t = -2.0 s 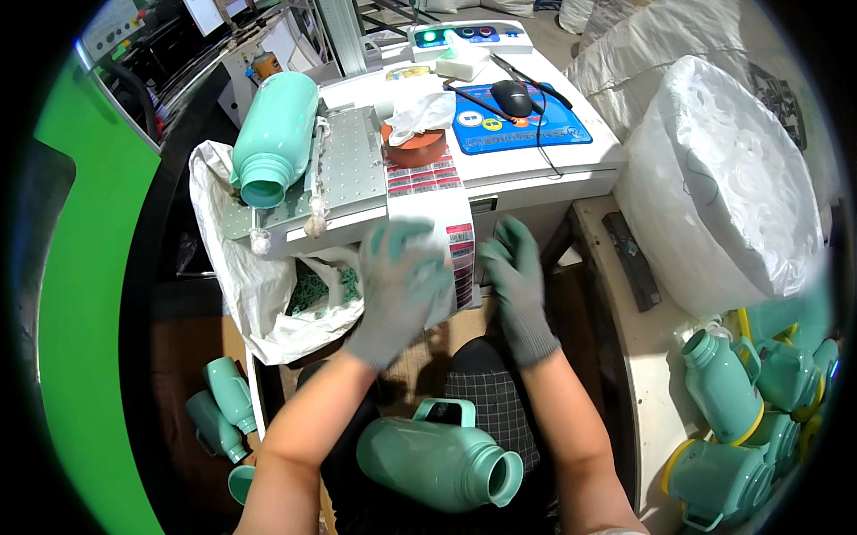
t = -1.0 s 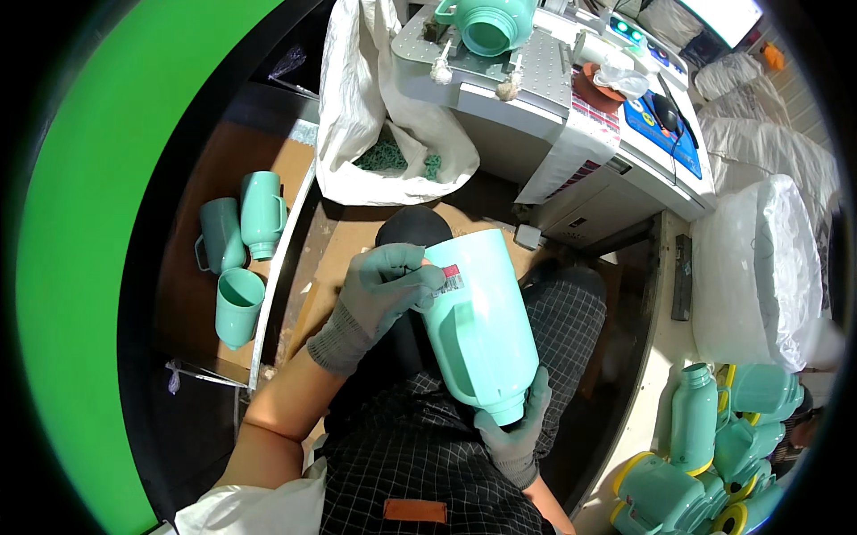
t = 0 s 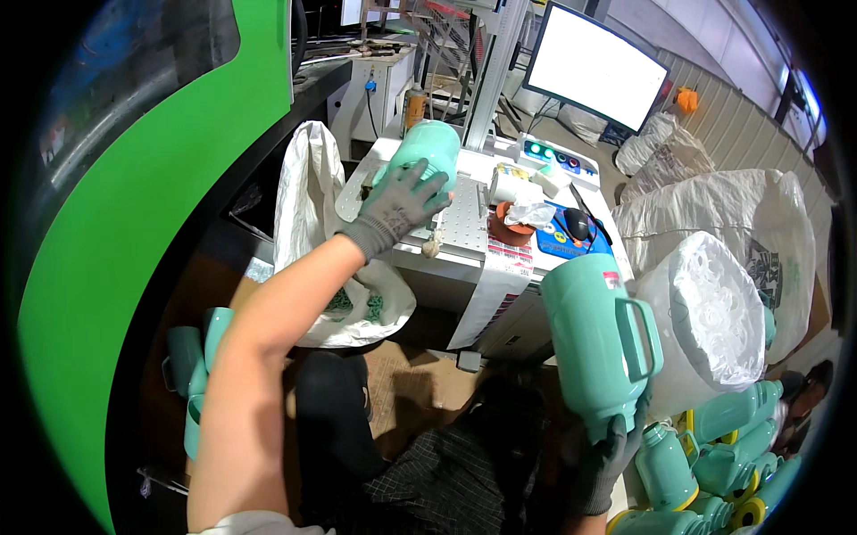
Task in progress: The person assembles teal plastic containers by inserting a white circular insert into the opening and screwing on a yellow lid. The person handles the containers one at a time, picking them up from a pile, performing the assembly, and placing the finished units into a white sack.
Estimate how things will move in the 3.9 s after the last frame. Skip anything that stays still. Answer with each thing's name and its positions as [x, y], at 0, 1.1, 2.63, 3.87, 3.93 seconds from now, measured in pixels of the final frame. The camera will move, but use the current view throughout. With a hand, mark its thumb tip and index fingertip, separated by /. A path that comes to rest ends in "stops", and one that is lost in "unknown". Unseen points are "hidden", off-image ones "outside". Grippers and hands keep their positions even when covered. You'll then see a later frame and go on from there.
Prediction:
teal plastic jug with handle: [596, 341] [428, 166] stops
teal plastic jug with handle: [423, 160] [399, 467] [406, 392] [458, 441] [458, 438]
yellow lid with black centre: hidden hidden [726, 441] [554, 439] [559, 439]
left hand: [421, 210]/[452, 196] [394, 463]/[392, 412] [360, 337]/[372, 315] [362, 402]/[385, 400] [358, 397]/[380, 398]
right hand: [621, 416]/[646, 382] [386, 299]/[389, 257] [751, 477]/[765, 456] [539, 469]/[557, 431] [545, 467]/[562, 429]

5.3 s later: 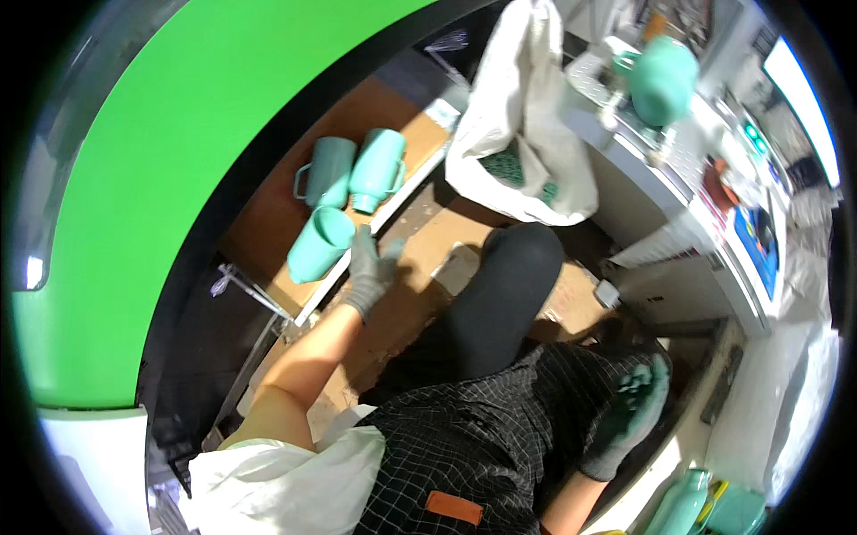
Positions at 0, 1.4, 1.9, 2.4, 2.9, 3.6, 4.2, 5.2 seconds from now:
teal plastic jug with handle: [320, 243] [467, 322] [439, 332] [407, 339] [398, 373] [369, 383] [405, 245] [519, 366]
left hand: [394, 244]/[369, 227] [474, 409]/[542, 389] [501, 434]/[567, 398] [457, 424]/[516, 374] [449, 433]/[501, 380] [407, 405]/[440, 360] [515, 364]/[538, 311] [575, 406]/[630, 336]
right hand: [652, 390]/[655, 371] [561, 384]/[563, 361] [561, 391]/[542, 384] [503, 424]/[504, 410] [478, 443]/[486, 427] [646, 407]/[648, 397] [644, 360]/[654, 354] [747, 401]/[753, 391]

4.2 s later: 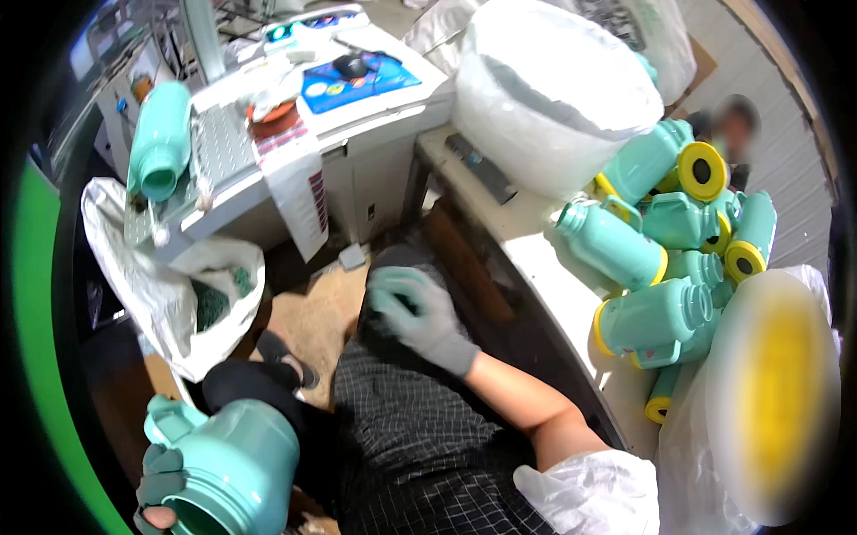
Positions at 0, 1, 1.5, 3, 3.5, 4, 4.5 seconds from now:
teal plastic jug with handle: [230, 468] [366, 411] [345, 434] [432, 377] [427, 274] [429, 279] [418, 288]
white circular insert: hidden [436, 170] [349, 396] hidden hidden hidden hidden
left hand: [284, 494]/[252, 451] [385, 405]/[324, 337] [374, 423]/[349, 406] [357, 269]/[345, 246] [264, 168]/[255, 162] [276, 205]/[271, 200] [361, 266]/[367, 264]
right hand: [376, 302]/[375, 286] [465, 193]/[464, 172] [378, 442]/[359, 403] [525, 373]/[506, 344] [465, 362]/[503, 289] [462, 366]/[505, 298] [453, 378]/[489, 324]

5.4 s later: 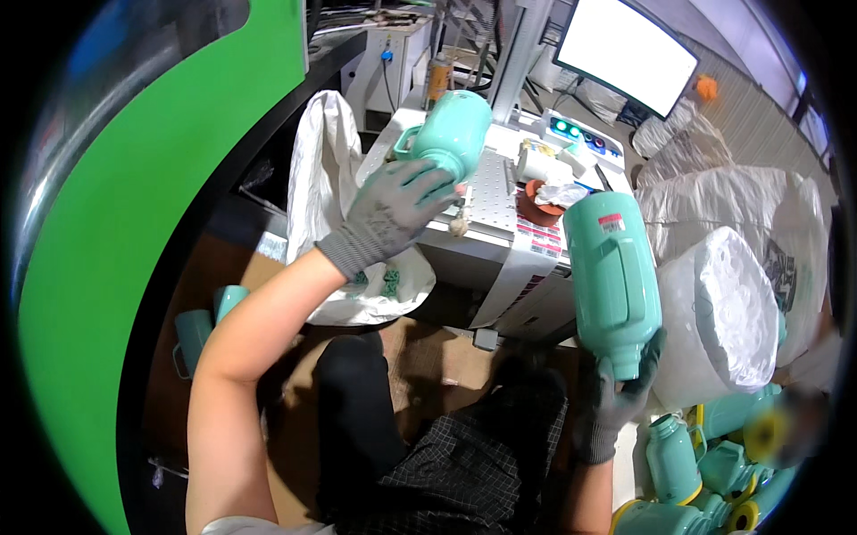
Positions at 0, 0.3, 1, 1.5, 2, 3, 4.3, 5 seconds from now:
teal plastic jug with handle: [451, 135] [435, 127] [394, 447] [426, 450] [446, 452] [442, 367] [504, 425] [719, 414]
teal plastic jug with handle: [613, 281] [594, 256] [445, 126] [434, 152] stops
yellow lid with black centre: hidden hidden hidden hidden hidden [729, 448] [594, 432] hidden
left hand: [428, 207]/[459, 187] [439, 196]/[467, 178] [412, 450]/[399, 392] [405, 441]/[400, 391] [445, 395]/[457, 362] [385, 318]/[393, 304] [377, 381]/[386, 362] [508, 489]/[548, 429]
right hand: [606, 363]/[657, 336] [590, 341]/[648, 311] [434, 181]/[423, 140] [402, 212]/[413, 179] [710, 481]/[736, 463] [750, 456]/[767, 434] [587, 456]/[598, 416] [686, 454]/[687, 434]

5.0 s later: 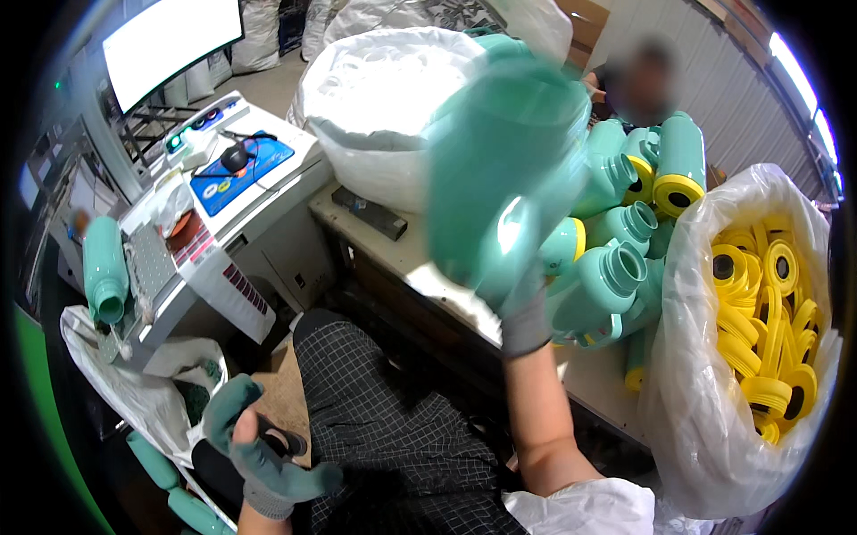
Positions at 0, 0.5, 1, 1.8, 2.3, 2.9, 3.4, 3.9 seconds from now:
teal plastic jug with handle: [506, 167] [489, 138] [503, 142] [524, 149] stops
teal plastic jug with handle: [198, 512] [198, 512] [198, 512] [153, 497] [282, 472] [303, 492] [310, 499] [291, 525]
left hand: [319, 457]/[248, 401] [272, 453]/[234, 426] outside [190, 533]/[178, 529] [282, 463]/[221, 419] [285, 496]/[259, 456] [402, 471]/[378, 427] outside/[334, 486]
right hand: [512, 233]/[492, 217] [521, 142]/[509, 132] [335, 421]/[327, 415] [243, 463]/[207, 437] [333, 491]/[304, 431] [376, 451]/[353, 441] [426, 481]/[424, 470] [244, 421]/[215, 404]

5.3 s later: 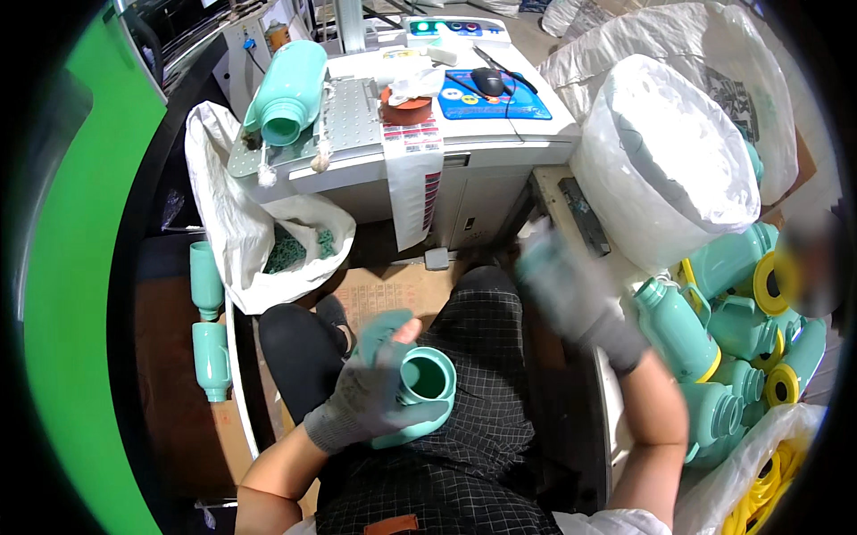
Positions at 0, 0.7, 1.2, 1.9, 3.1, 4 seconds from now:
teal plastic jug with handle: [412, 395] [390, 401] [383, 420] [466, 402] [523, 311] [502, 181]
left hand: [441, 409]/[418, 326] [399, 406]/[391, 385] [386, 394]/[388, 374] [461, 322]/[458, 288] [468, 280]/[469, 278] [293, 140]/[307, 108]
right hand: [537, 270]/[539, 256] [409, 437]/[409, 404] [396, 432]/[413, 413] [561, 399]/[540, 386] [523, 394]/[574, 361] [548, 260]/[595, 223]

